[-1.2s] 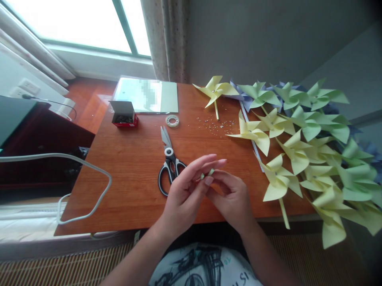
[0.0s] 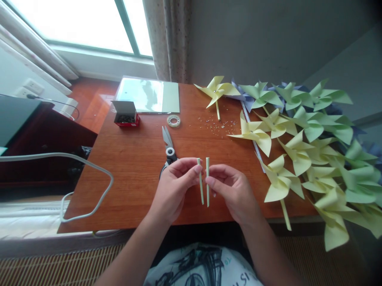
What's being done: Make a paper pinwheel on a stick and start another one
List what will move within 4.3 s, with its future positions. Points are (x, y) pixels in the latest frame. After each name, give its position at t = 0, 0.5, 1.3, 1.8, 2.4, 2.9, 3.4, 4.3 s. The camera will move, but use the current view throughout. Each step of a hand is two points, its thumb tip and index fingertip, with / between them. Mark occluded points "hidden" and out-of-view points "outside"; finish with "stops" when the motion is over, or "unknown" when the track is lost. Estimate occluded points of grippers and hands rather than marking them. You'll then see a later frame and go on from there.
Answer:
green rolled paper stick: (201, 182) (168, 141) (147, 139) stops
green rolled paper stick: (208, 182) (170, 142) (149, 139) stops
black and white scissors: (171, 156) (171, 156) (171, 156) (171, 156) (171, 156) (171, 156) (162, 154) (146, 150)
light green square paper sheet: (169, 98) (169, 98) (169, 98) (166, 96) (167, 93) (180, 87) (194, 125) (215, 179)
left hand: (203, 167)/(200, 163) (173, 147)/(167, 144) (154, 152)/(156, 147) (153, 152)/(155, 141) (153, 151)/(150, 137) (162, 158)/(163, 147) (174, 180)/(172, 173) (161, 173)/(165, 165)
right hand: (204, 182)/(205, 173) (192, 174)/(187, 174) (193, 132)/(190, 133) (179, 111)/(176, 110) (190, 96)/(187, 100) (228, 89)/(220, 90) unknown

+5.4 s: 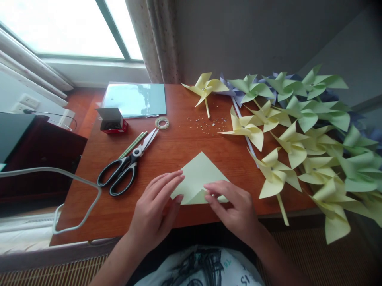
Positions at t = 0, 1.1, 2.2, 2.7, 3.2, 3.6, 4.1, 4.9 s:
light green square paper sheet: (200, 181) (188, 178) (192, 183) (198, 192) (197, 195) stops
left hand: (176, 196)/(186, 179) (212, 220)/(210, 192) (210, 211)/(207, 182) (193, 179)/(193, 167) (197, 177)/(198, 180) stops
right hand: (210, 196)/(204, 190) (203, 169)/(195, 157) (200, 168)/(191, 156) (203, 176)/(196, 165) (201, 174)/(200, 177) stops

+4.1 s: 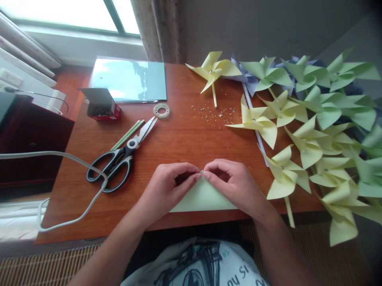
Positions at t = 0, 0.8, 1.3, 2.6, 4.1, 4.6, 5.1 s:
light green square paper sheet: (202, 197) (202, 197) (202, 196) (194, 168) stops
left hand: (201, 176)/(202, 179) (201, 177)/(201, 179) (199, 176)/(200, 179) (206, 205)/(201, 175) (214, 227)/(204, 179) unknown
right hand: (204, 174)/(202, 178) (204, 173)/(202, 178) (205, 174)/(204, 178) (198, 145)/(196, 149) (215, 180)/(209, 167) (234, 191)/(221, 178) (218, 205)/(210, 187)

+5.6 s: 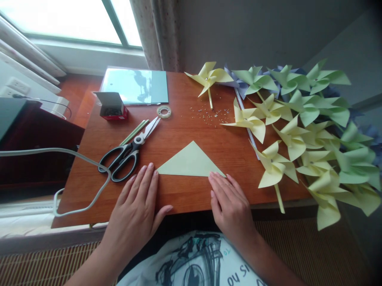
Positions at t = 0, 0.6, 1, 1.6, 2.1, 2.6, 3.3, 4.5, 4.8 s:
light green square paper sheet: (192, 162) (194, 163) (195, 166) (198, 167) (209, 163) (206, 172) (191, 177) (194, 180) (193, 176)
left hand: (172, 205)/(160, 171) (171, 202)/(160, 171) (179, 203)/(173, 174) (201, 211)/(195, 179) (198, 198)/(202, 174) (198, 202)/(207, 192) (166, 201)/(173, 194) (189, 222)/(194, 186) (178, 193)/(191, 187)
right hand: (217, 193)/(207, 177) (223, 199)/(217, 183) (225, 197)/(220, 184) (216, 183)/(215, 165) (222, 188)/(211, 182) (211, 195)/(209, 180) (196, 222)/(191, 183) (210, 198)/(197, 191) (212, 188)/(198, 181)

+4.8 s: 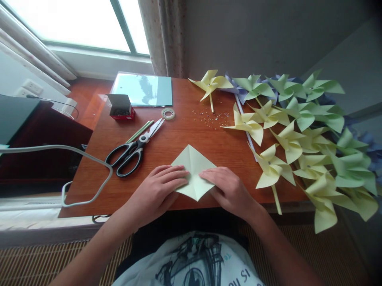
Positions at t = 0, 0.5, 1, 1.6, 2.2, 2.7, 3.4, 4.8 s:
light green square paper sheet: (193, 174) (194, 163) (191, 164) (190, 166) stops
left hand: (178, 189)/(191, 184) (179, 175)/(180, 153) (199, 192)/(200, 168) stops
right hand: (210, 185)/(197, 178) (207, 166)/(205, 152) (207, 167)/(203, 156) (199, 157)/(193, 149) (196, 155)/(191, 144) (197, 156)/(191, 145) (200, 162)/(193, 155) (197, 156)/(192, 154)

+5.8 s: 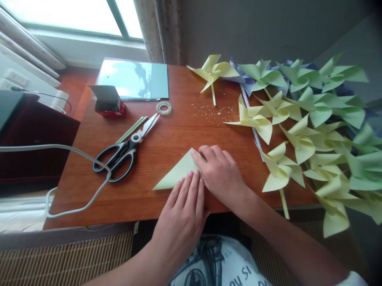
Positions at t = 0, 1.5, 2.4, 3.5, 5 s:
light green square paper sheet: (188, 170) (192, 170) (191, 171) (192, 173) (197, 183)
left hand: (207, 207)/(203, 180) (210, 218)/(205, 182) (210, 216)/(207, 183) (166, 225)/(156, 190) (181, 182)/(193, 167)
right hand: (200, 164)/(192, 152) (217, 180)/(213, 159) (215, 199)/(206, 182) (211, 199)/(205, 181) (220, 207)/(207, 204)

